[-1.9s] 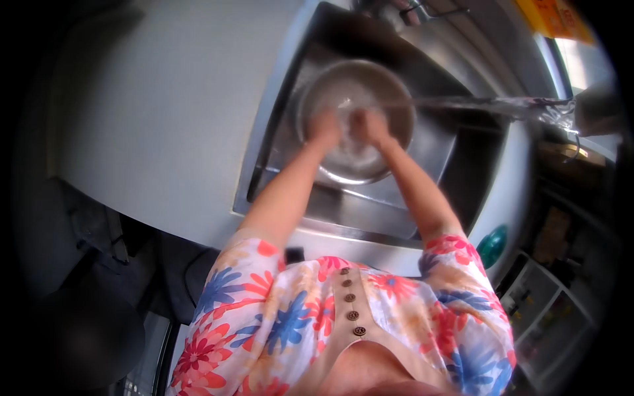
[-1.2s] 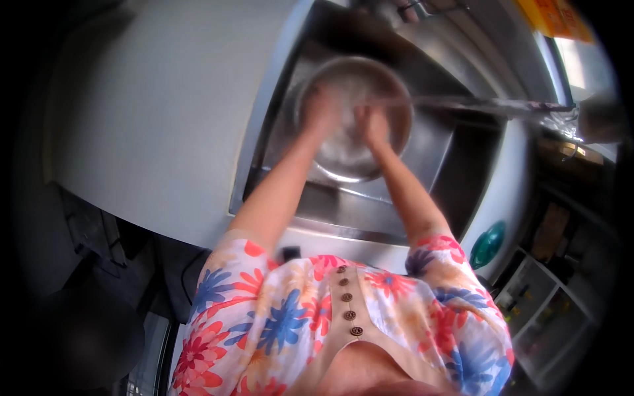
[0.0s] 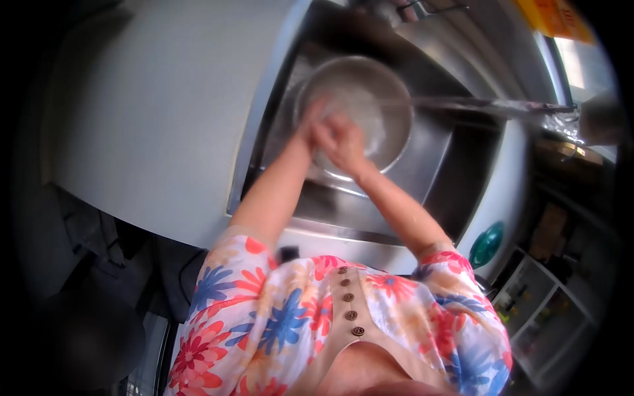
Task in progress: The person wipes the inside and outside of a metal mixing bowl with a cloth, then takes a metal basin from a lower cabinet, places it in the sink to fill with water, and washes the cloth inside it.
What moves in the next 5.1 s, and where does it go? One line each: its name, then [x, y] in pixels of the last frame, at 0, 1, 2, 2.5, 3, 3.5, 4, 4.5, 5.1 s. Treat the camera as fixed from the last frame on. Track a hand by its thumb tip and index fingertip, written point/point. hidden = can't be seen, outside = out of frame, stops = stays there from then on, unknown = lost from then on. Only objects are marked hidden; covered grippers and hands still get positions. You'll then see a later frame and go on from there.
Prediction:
round metal basin: [354, 118] [354, 118] [403, 141] [414, 150] [352, 117] stops
white cloth: [353, 115] [346, 135] [318, 97] [322, 96] [350, 117] [344, 121] [350, 125] [341, 113] [339, 129]
left hand: [325, 104]/[333, 105] [341, 106]/[348, 110] [308, 73]/[313, 75] [318, 78]/[321, 79] [348, 99]/[343, 93] [328, 98]/[315, 91] [338, 92]/[338, 103] [325, 98]/[333, 105] [329, 102]/[320, 97]
right hand: [316, 126]/[323, 124] [348, 104]/[351, 108] [458, 130]/[457, 120] [471, 135]/[468, 121] [423, 128]/[422, 123] [359, 101]/[363, 98] [358, 91]/[364, 96] [320, 114]/[326, 115] [354, 106]/[357, 108]

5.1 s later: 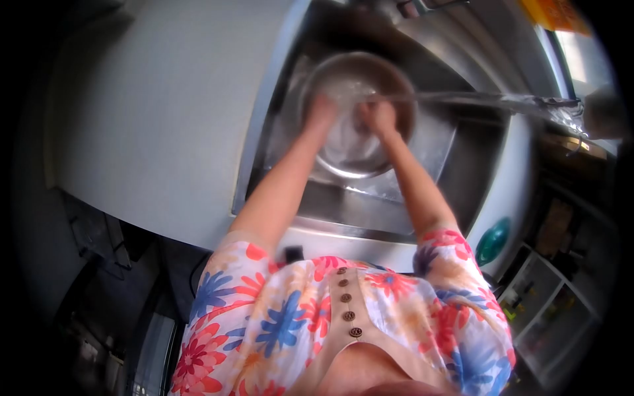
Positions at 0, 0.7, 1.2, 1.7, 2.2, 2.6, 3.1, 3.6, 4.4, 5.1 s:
white cloth: [346, 127] [363, 130] [368, 143] [352, 125] [348, 124] [349, 117] [336, 124] [343, 122] stops
left hand: [335, 100]/[325, 95] [349, 126]/[343, 116] [395, 117]/[387, 121] [339, 103]/[334, 112] [336, 111]/[345, 108] [347, 91]/[325, 82] [336, 103]/[349, 116] [337, 95]/[319, 92] [334, 115]/[337, 113] [332, 103]/[334, 106]
right hand: [360, 104]/[363, 105] [379, 139]/[383, 139] [378, 129]/[384, 110] [365, 115]/[363, 111] [343, 101]/[347, 110] [367, 106]/[370, 109] [313, 132]/[316, 131] [353, 122]/[354, 121] [332, 114]/[335, 116] [332, 122]/[339, 117]

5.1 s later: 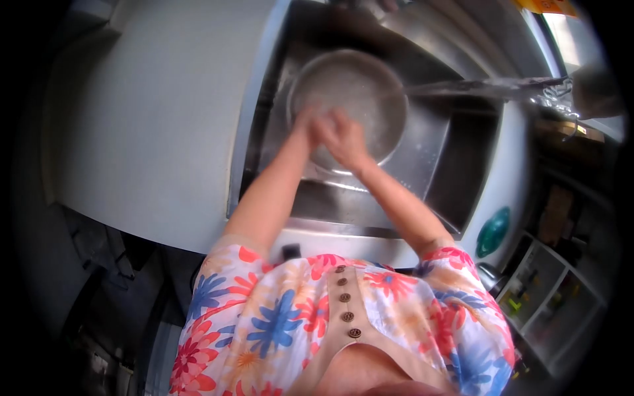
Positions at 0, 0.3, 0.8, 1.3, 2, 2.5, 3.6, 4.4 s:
white cloth: [330, 119] [343, 121] [343, 121] [348, 122] [362, 136] [332, 122] [337, 122] [344, 122]
left hand: [320, 102]/[323, 106] [328, 104]/[324, 99] [318, 113]/[315, 104] [333, 107]/[334, 104] [379, 113]/[379, 112] [323, 105]/[333, 112] [325, 105]/[329, 102] [329, 116]/[327, 110]
right hand: [318, 122]/[325, 115] [364, 96]/[363, 101] [365, 94]/[366, 95] [356, 115]/[357, 117] [364, 127]/[361, 108] [323, 130]/[330, 120] [344, 99]/[351, 107] [356, 112]/[361, 111]

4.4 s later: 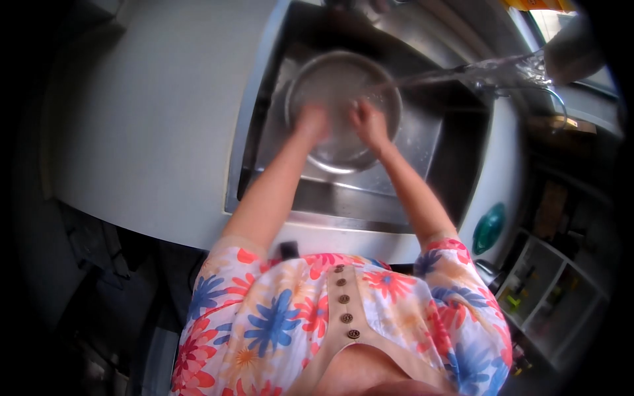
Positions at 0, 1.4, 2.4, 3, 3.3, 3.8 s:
left hand: [325, 116]/[323, 110] [323, 96]/[325, 99] [328, 111]/[315, 92] [337, 111]/[355, 118] [330, 107]/[348, 112] [333, 105]/[352, 111]
right hand: [351, 110]/[356, 109] [362, 96]/[363, 104] [347, 119]/[354, 119] [348, 139]/[344, 127] [405, 51]/[400, 40] [373, 72]/[381, 50]

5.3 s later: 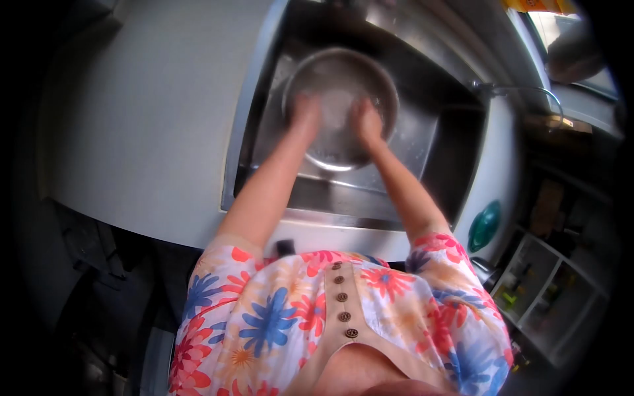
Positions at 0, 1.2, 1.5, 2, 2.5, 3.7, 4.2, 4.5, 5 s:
white cloth: [337, 110] [406, 129] [407, 124] [445, 160] [361, 125] [371, 117] [481, 205] [388, 126] [382, 123]
left hand: [319, 97]/[310, 91] [401, 150]/[402, 113] [407, 162]/[407, 134] [443, 160]/[447, 171] [375, 145]/[367, 146] [379, 133]/[365, 133] [484, 216]/[466, 209] [402, 147]/[393, 148] [378, 143]/[380, 110]
right hand: [355, 105]/[360, 107] [405, 161]/[405, 143] [413, 139]/[405, 126] [477, 116]/[458, 95] [357, 93]/[356, 92] [378, 85]/[375, 92] [546, 174]/[520, 183] [399, 83]/[391, 99] [388, 106]/[386, 111]

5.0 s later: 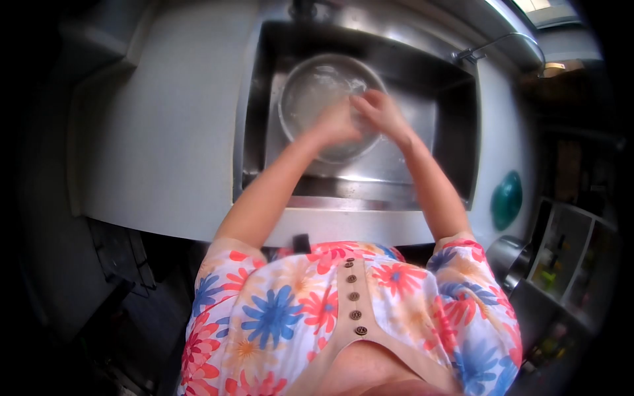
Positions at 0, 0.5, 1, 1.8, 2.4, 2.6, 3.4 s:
white cloth: [357, 113] [364, 131] [400, 178] [396, 142] [379, 130] [356, 119] [388, 134]
left hand: [357, 132]/[355, 102] [360, 110]/[374, 116] [414, 173]/[418, 173] [404, 117]/[409, 145] [398, 146]/[386, 137] [373, 135]/[369, 129] [392, 150]/[382, 135]
right hand: [354, 96]/[357, 101] [389, 98]/[383, 96] [483, 93]/[441, 127] [437, 71]/[408, 80] [367, 62]/[366, 84] [356, 73]/[353, 89] [402, 128]/[393, 137]

